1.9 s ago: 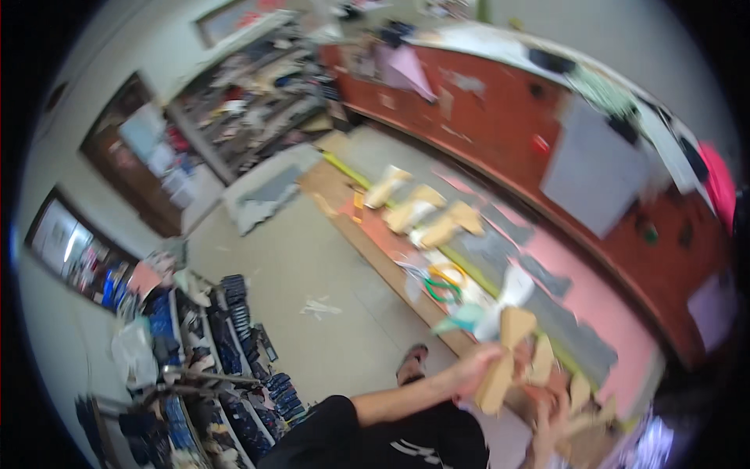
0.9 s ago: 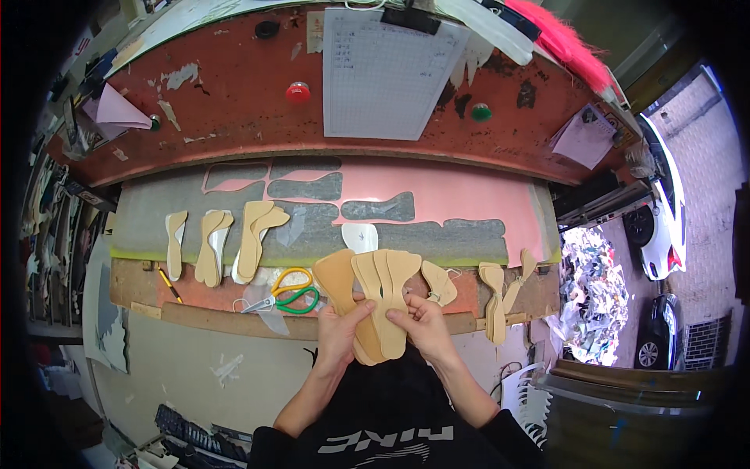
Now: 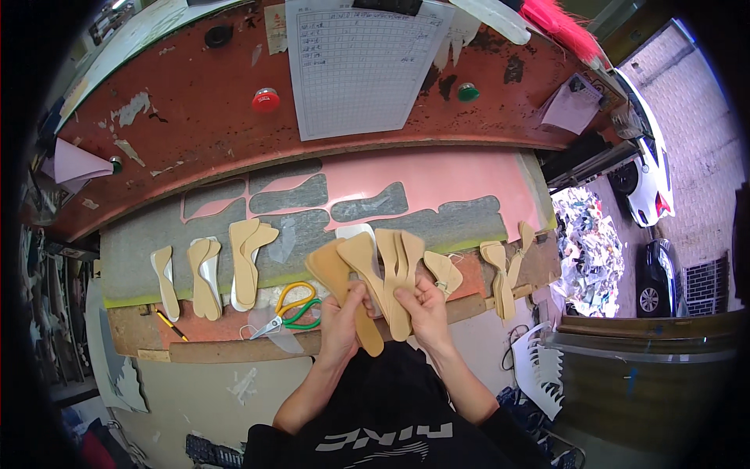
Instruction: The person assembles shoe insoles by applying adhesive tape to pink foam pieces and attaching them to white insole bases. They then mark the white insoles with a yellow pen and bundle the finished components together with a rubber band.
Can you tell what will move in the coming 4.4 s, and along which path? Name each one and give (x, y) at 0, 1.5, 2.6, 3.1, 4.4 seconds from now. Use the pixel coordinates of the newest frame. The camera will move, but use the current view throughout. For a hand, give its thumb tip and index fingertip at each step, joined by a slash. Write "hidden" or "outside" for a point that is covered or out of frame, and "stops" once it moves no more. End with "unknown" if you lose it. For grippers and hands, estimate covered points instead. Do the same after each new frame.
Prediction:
stack of tan insole pieces: (377, 285) (475, 320) (477, 323) (482, 322) (446, 349)
pale rubber band: hidden (505, 307) (489, 330) (504, 327) (495, 335)
left hand: (357, 285)/(360, 291) (487, 328)/(487, 328) (489, 335)/(489, 321) (485, 315)/(496, 318) (489, 337)/(483, 337)
right hand: (398, 290)/(392, 277) (511, 304)/(482, 264) (504, 324)/(503, 313) (510, 330)/(512, 325) (495, 332)/(482, 314)

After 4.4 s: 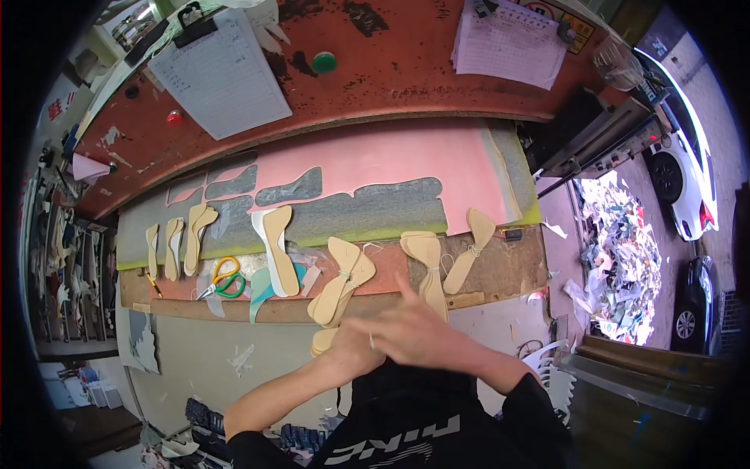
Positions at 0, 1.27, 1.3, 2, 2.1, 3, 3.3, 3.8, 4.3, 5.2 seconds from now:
stack of tan insole pieces: (327, 342) (334, 268) (333, 264) (395, 256) (402, 258) (349, 300) (326, 286) (228, 259) (205, 287) (165, 290)
fanned bundle of tan insole pieces: (342, 280) (339, 290) (341, 289) (387, 252) (389, 250) (336, 295) (311, 284) (221, 268) (198, 293) (159, 296)
thick bundle of tan insole pieces: (428, 270) (420, 279) (420, 278) (423, 281) (417, 280) (362, 293) (341, 276) (235, 250) (214, 282) (174, 284)
thin bundle of tan insole pieces: (471, 250) (471, 250) (471, 250) (442, 281) (438, 307) (373, 287) (350, 266) (231, 243) (212, 278) (169, 279)
pale rubber band: (371, 341) (334, 278) (334, 275) hidden hidden (347, 294) (325, 279) (221, 248) (197, 264) (164, 290)
pale rubber band: hidden hidden hidden hidden hidden hidden hidden hidden (183, 29) (163, 237)
left hand: (389, 345)/(384, 343) (350, 282)/(339, 271) (353, 279)/(344, 270) (402, 258)/(415, 264) (400, 253)/(418, 258) (367, 288)/(363, 268) (340, 278)/(339, 254) (221, 251)/(230, 234) (207, 297)/(226, 282) (171, 292)/(174, 278)
right hand: (376, 338)/(352, 311) (428, 270)/(440, 259) (432, 268)/(443, 258) (435, 264)/(442, 244) (421, 270)/(435, 246) (379, 321)/(374, 261) (354, 318)/(352, 248) (189, 193)/(176, 159) (181, 24)/(190, 19) (159, 239)/(153, 216)

